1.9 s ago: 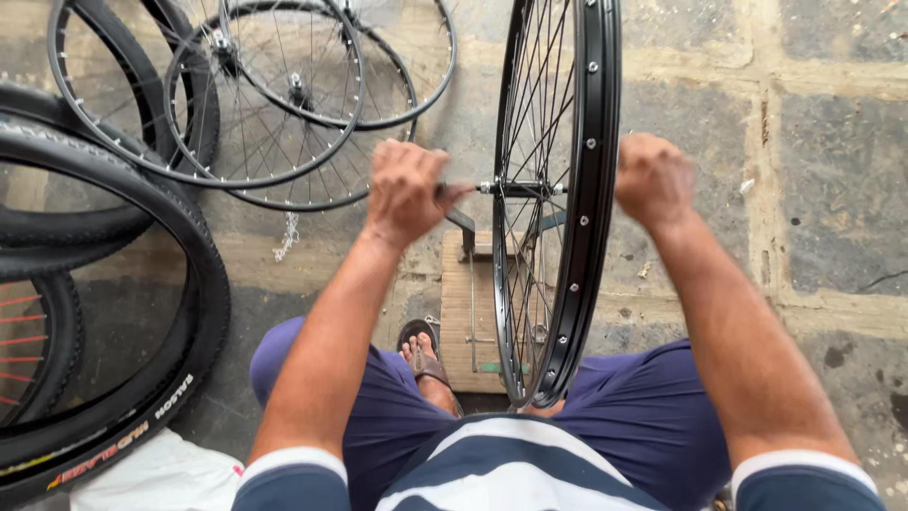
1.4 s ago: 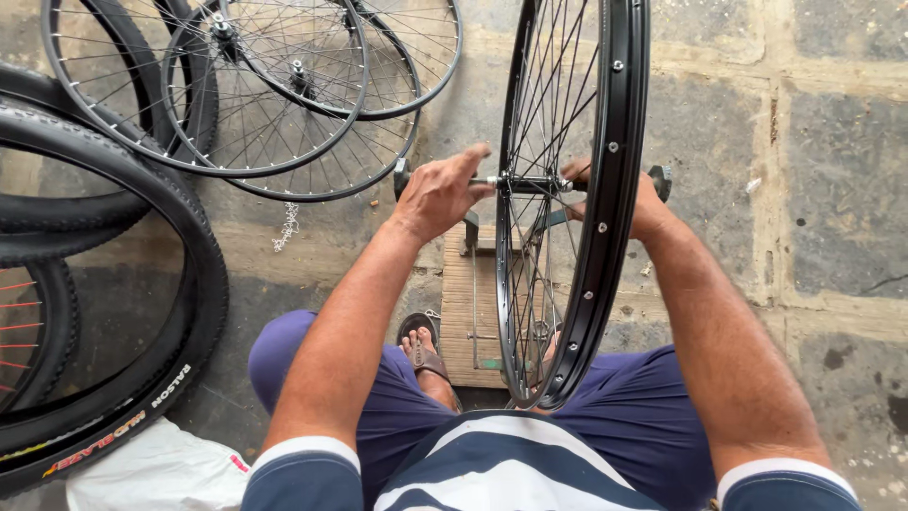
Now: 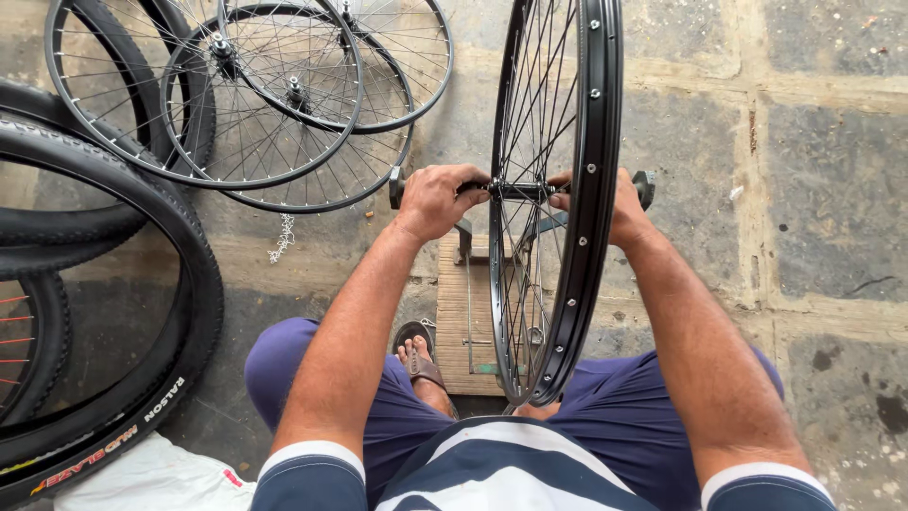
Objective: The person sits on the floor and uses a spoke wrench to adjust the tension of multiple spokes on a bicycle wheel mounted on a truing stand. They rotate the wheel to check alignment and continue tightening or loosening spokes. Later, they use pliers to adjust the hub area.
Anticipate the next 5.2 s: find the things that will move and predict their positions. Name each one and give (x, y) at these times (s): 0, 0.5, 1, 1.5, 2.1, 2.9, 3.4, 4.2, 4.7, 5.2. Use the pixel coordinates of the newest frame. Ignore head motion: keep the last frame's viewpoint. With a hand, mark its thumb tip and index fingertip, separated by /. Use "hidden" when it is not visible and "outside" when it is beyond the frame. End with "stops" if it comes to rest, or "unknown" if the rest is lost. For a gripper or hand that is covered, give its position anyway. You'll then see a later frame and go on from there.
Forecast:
black spoked bicycle wheel with wide rim: (550, 190) (552, 190) (548, 201) (549, 204) (546, 201) (468, 192) (464, 190) (544, 202) stops
red pliers with blue grips: hidden hidden hidden hidden hidden hidden hidden (662, 480) (440, 264) (472, 257)
silver open-end wrench: hidden hidden hidden hidden hidden (684, 407) (650, 411) hidden hidden hidden
left hand: (492, 195)/(488, 183) (529, 218)/(543, 149) (452, 352)/(461, 351) (507, 399)/(499, 381) (500, 389)/(499, 371) (437, 366)/(433, 352) (429, 372)/(425, 361) outside/(650, 453) (456, 314)/(439, 302) (491, 298)/(474, 287)
right hand: (552, 204)/(555, 185) (549, 198)/(551, 182) (554, 190)/(552, 177) (553, 191)/(553, 175) (549, 190)/(553, 176) (715, 329)/(735, 316) (597, 428)/(614, 435) (816, 378)/(799, 365) (661, 367)/(666, 380) (632, 370)/(634, 381)

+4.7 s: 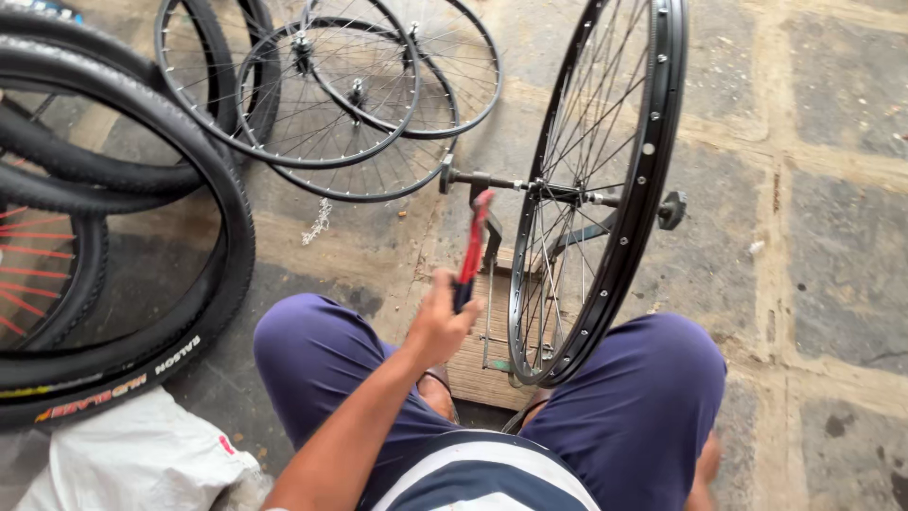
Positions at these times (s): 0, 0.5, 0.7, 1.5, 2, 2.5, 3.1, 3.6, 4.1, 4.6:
red pliers with blue grips: (472, 253) (502, 255) (506, 246) (512, 247) (514, 248) (516, 244) (508, 251) stops
left hand: (481, 301)/(466, 290) (514, 295)/(499, 284) (518, 288)/(502, 275) (526, 292)/(513, 257) (526, 292)/(512, 261) (527, 288)/(513, 261) (526, 281)/(518, 239) stops
right hand: (671, 400)/(674, 414) (641, 398)/(642, 411) (631, 397)/(631, 409) (641, 418)/(636, 428) (656, 427)/(648, 435) (696, 413)/(683, 419) (749, 334)/(728, 316) (556, 250)/(567, 236) (564, 247)/(561, 249) (572, 250)/(570, 254)

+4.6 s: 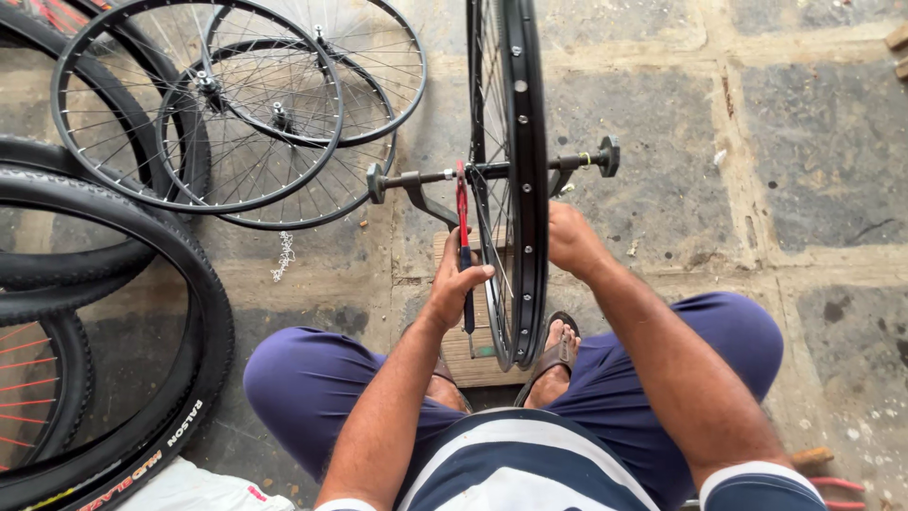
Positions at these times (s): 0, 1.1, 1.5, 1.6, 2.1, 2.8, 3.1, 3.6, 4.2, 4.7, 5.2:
red pliers with blue grips: (464, 238) (472, 237) (470, 238) (469, 238) (470, 239) (471, 241) (471, 244) (472, 245) (448, 261) (672, 415) (765, 372)
silver open-end wrench: hidden (542, 201) (541, 200) (541, 199) (542, 199) (536, 201) (538, 203) (574, 186) (638, 156) (602, 363) (696, 366)
left hand: (489, 269)/(470, 223) (486, 266)/(473, 237) (484, 279)/(477, 248) (486, 274)/(477, 246) (501, 272)/(452, 209) (493, 271)/(453, 211) (493, 273)/(453, 211) (494, 276)/(454, 208) (462, 293)/(469, 249) (587, 382)/(551, 295) (496, 386)/(495, 344)
right hand: (527, 220)/(527, 224) (549, 238)/(551, 223) (545, 239)/(548, 222) (545, 239)/(548, 221) (548, 237)/(549, 224) (536, 245)/(540, 238) (539, 233)/(540, 235) (581, 126)/(574, 160) (618, 148)/(617, 174) (636, 434)/(626, 387) (760, 378)/(757, 362)

